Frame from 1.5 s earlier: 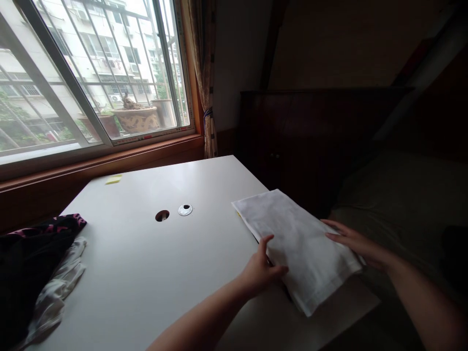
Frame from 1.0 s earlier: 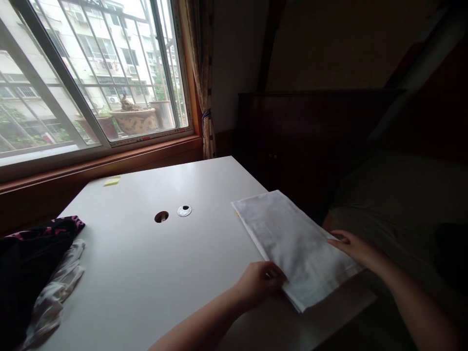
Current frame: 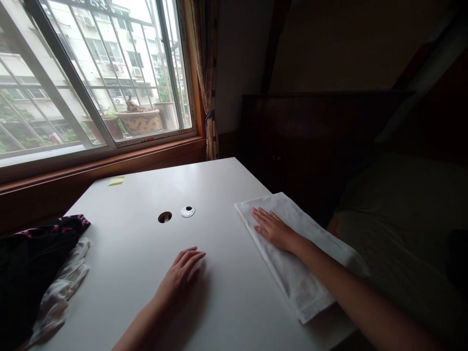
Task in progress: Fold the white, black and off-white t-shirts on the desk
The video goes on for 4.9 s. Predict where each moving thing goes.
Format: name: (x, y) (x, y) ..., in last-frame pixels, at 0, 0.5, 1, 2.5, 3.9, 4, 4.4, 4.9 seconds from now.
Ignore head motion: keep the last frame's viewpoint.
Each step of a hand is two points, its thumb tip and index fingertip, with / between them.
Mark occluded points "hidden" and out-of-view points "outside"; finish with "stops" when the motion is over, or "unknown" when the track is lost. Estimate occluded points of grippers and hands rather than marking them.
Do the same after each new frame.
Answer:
folded white t-shirt: (296, 251) (296, 251) (296, 251) (291, 248) (272, 224) stops
right hand: (255, 228)/(249, 214) (240, 222)/(234, 211) (281, 200)/(280, 196) (310, 246)/(301, 235) (251, 227)/(245, 216) (261, 224)/(256, 214) (289, 223)/(285, 212) (232, 213)/(233, 201)

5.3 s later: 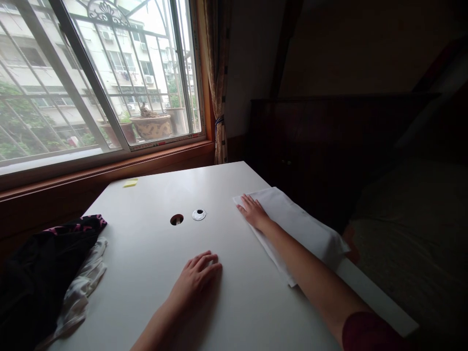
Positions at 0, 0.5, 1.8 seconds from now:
left hand: (211, 277)/(223, 268) (210, 278)/(223, 268) (63, 281)/(35, 278)
right hand: (236, 208)/(237, 199) (280, 208)/(280, 203) (234, 256)/(227, 242)

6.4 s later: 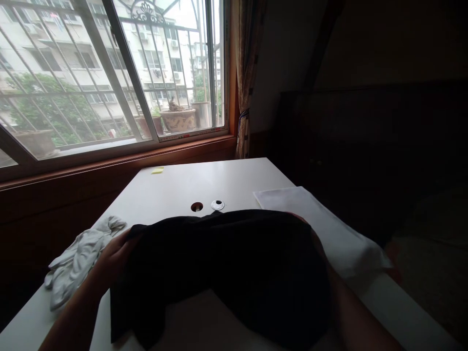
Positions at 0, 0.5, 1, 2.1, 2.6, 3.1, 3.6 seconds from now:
black t-shirt with pink lettering: (219, 268) (202, 262) (188, 257) (205, 253) (230, 254) (232, 248) (221, 240)
left hand: (145, 234)/(148, 234) (136, 219)/(142, 215) (119, 218)/(109, 203) (136, 243)/(146, 237) (172, 249)/(177, 230) (159, 246)/(165, 227) (150, 238)/(150, 233)

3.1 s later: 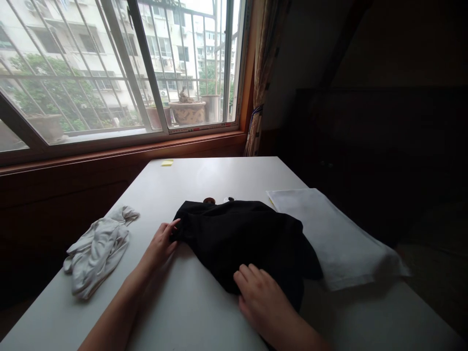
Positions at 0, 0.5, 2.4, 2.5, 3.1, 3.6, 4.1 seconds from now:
black t-shirt with pink lettering: (247, 246) (240, 237) (220, 227) (224, 225) (219, 232) (223, 230) (234, 294)
left hand: (174, 239)/(181, 221) (168, 231)/(167, 226) unknown
right hand: (243, 297)/(235, 287) (308, 218)/(306, 213) (302, 167)/(316, 146) (294, 171)/(303, 152) (279, 287)/(265, 269) (293, 234)/(283, 233) (351, 288)/(356, 306)

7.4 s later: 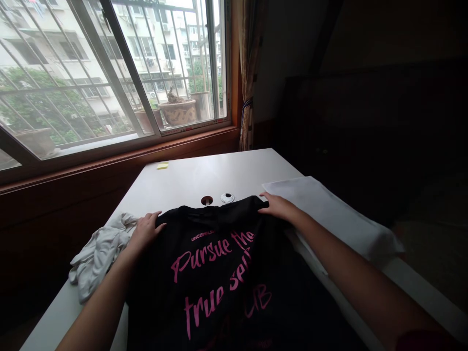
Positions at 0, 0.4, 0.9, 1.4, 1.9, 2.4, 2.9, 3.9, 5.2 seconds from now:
black t-shirt with pink lettering: (219, 288) (223, 277) (223, 275) (220, 270) (222, 268) (221, 268) (220, 269) hidden (217, 266)
left hand: (163, 223)/(161, 213) (165, 211)/(165, 211) (180, 208)/(179, 206) (177, 201)/(175, 204) (180, 200)/(181, 199) (198, 208)/(194, 198) (175, 207)/(177, 199) unknown
right hand: (259, 211)/(259, 197) (273, 183)/(277, 186) (251, 191)/(251, 192) (231, 195)/(233, 195) (226, 191)/(226, 191) (220, 202)/(221, 194) (231, 199)/(231, 192) (233, 202)/(233, 194) (244, 211)/(242, 201)

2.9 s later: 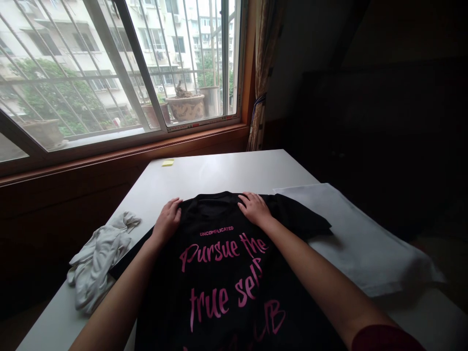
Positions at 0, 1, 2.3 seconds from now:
right hand: (240, 203)/(239, 196) (242, 206)/(241, 198) (253, 218)/(251, 207)

